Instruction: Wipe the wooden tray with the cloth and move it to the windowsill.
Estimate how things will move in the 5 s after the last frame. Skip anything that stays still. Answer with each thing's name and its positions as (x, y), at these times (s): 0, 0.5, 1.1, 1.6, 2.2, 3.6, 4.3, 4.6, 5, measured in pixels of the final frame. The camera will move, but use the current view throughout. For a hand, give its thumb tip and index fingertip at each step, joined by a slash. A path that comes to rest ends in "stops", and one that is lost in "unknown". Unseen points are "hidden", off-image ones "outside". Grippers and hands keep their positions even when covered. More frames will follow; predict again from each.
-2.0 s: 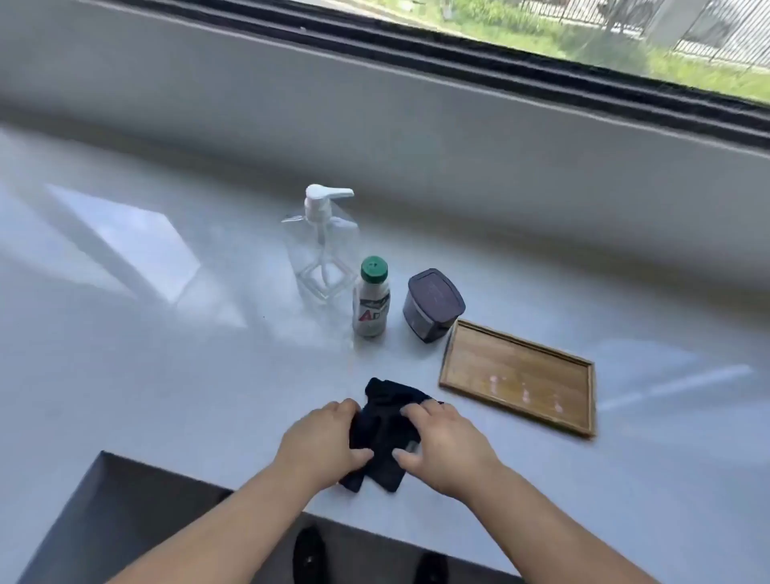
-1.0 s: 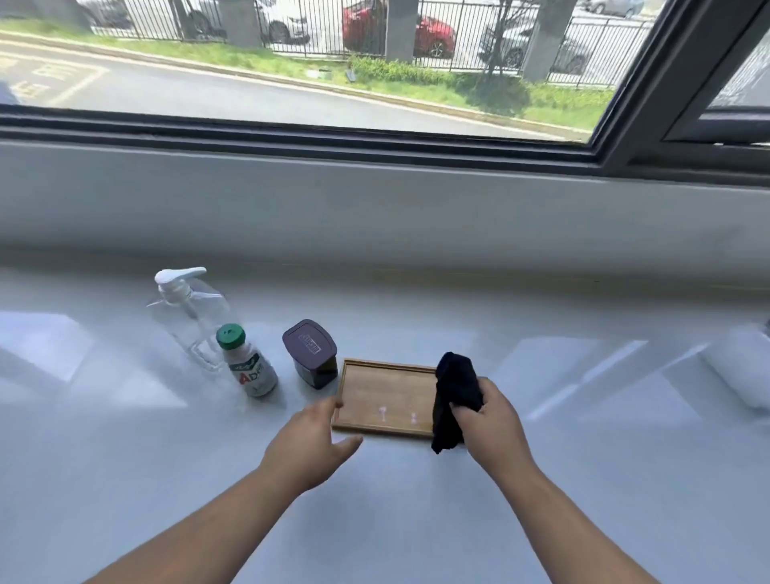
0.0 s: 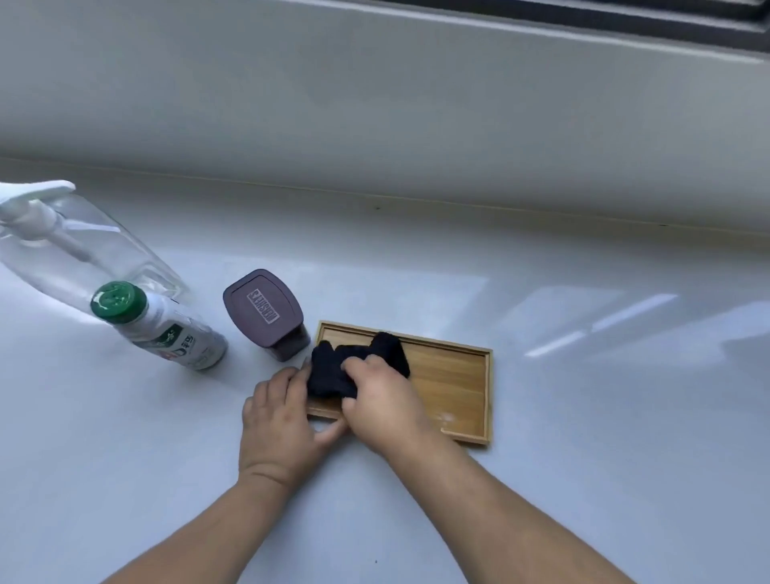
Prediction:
black cloth: (351, 364) (375, 389) (410, 433) (405, 350) (428, 391) (348, 418) stops
wooden tray: (411, 383) (411, 383) (411, 383) (411, 383) (411, 383) (514, 307) (601, 259) (596, 253) (591, 245)
left hand: (348, 415)/(304, 370) (350, 416)/(304, 366) (353, 413)/(303, 366) (352, 414)/(305, 368) (337, 406)/(310, 367) (422, 315)/(432, 311) (588, 253)/(573, 246) (584, 248)/(541, 251) (590, 240)/(552, 209)
right hand: (353, 400)/(346, 376) (395, 422)/(378, 395) (428, 482)/(407, 457) (377, 362)/(380, 343) (419, 435)/(407, 413) (692, 295)/(629, 309) (749, 218)/(697, 244) (735, 205)/(688, 234) (645, 242)/(650, 226)

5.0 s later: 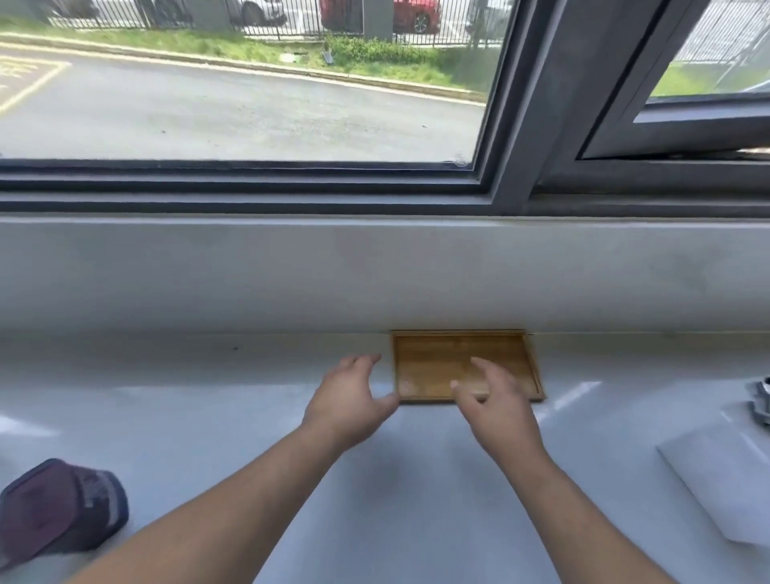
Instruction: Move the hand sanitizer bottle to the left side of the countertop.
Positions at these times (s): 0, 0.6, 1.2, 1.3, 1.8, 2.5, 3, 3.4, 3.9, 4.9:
left hand: (393, 389)/(373, 350) outside outside outside outside unknown
right hand: (456, 382)/(474, 357) outside outside outside outside outside unknown

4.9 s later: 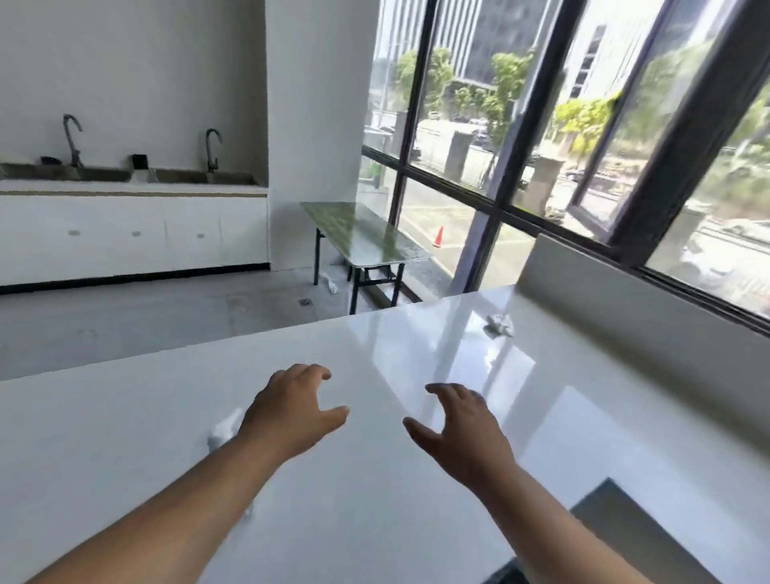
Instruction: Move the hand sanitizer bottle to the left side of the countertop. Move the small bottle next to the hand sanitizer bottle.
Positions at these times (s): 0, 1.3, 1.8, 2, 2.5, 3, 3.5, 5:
small white bottle with green cap: outside outside outside outside outside outside (599, 436) (325, 406)
left hand: (347, 405)/(327, 372) outside outside outside outside outside (615, 441)/(579, 428) (336, 417)/(313, 418)
right hand: (410, 420)/(427, 387) outside outside outside outside outside/(756, 464) (614, 466)/(579, 462) (341, 429)/(331, 438)

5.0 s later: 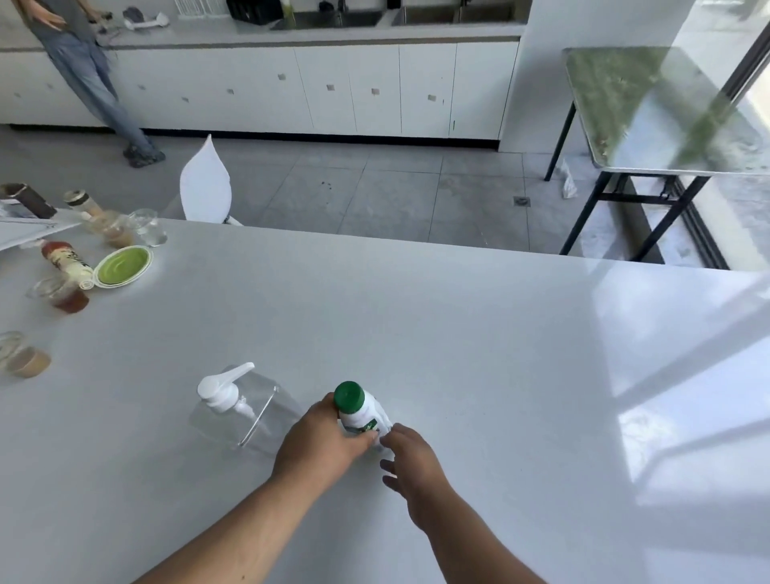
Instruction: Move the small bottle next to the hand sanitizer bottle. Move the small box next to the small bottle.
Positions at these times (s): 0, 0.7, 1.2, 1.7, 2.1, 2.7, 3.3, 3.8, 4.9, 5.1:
left hand: (378, 432)/(357, 408) outside/(507, 541) unknown
right hand: (382, 447)/(372, 445) outside unknown

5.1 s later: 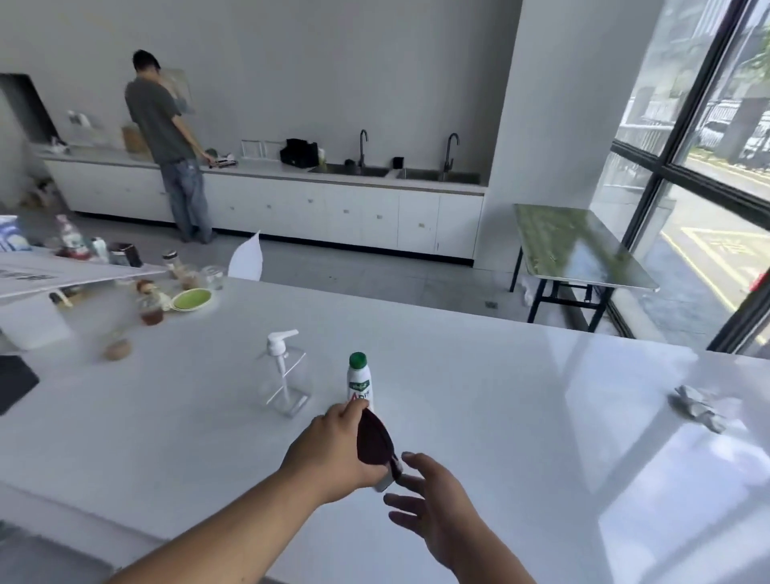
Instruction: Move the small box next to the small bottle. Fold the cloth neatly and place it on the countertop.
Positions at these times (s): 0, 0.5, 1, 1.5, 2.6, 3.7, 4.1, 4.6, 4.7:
small box with purple lid: (375, 446) (369, 405) (370, 403) (349, 411) hidden hidden hidden hidden hidden
left hand: (390, 469)/(367, 399) (381, 425)/(350, 387) (383, 404)/(366, 388) (509, 375)/(511, 323) unknown
right hand: (410, 463)/(401, 465) (384, 423)/(376, 429) (401, 395)/(401, 404) (543, 391)/(611, 367) unknown

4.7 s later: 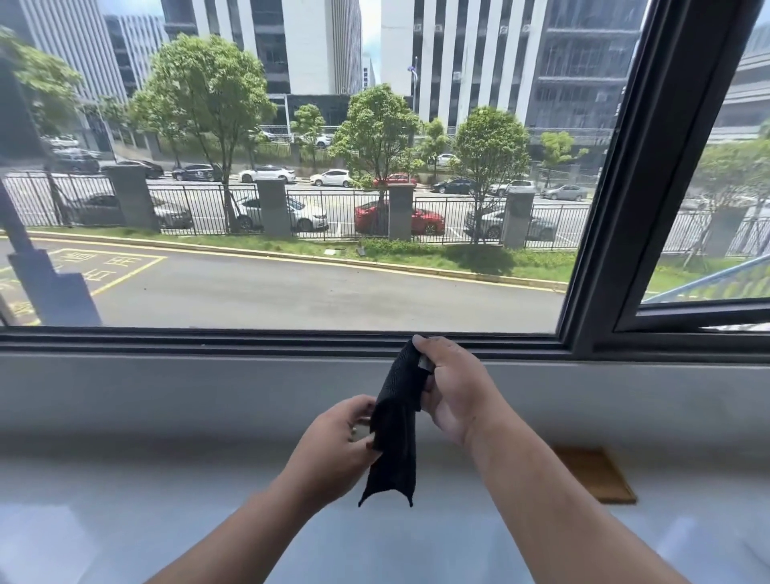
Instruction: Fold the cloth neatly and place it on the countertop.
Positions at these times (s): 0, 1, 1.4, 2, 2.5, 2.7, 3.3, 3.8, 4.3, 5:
black cloth: (396, 424) (352, 436) (332, 435) (345, 430) (358, 413) (354, 402) (348, 436) (351, 422) outside outside
left hand: (384, 433)/(391, 418) (333, 344)/(362, 373) (282, 373)/(307, 388) (288, 402)/(303, 401) (287, 389)/(285, 393) (282, 377)/(272, 387) (349, 376)/(351, 382) (338, 393)/(342, 384) outside outside
right hand: (410, 344)/(415, 352) (383, 449)/(355, 453) (390, 429)/(377, 401) (423, 409)/(424, 363) (438, 369)/(431, 371) (434, 379)/(438, 390) (375, 420)/(363, 398) (382, 404)/(374, 375) outside outside

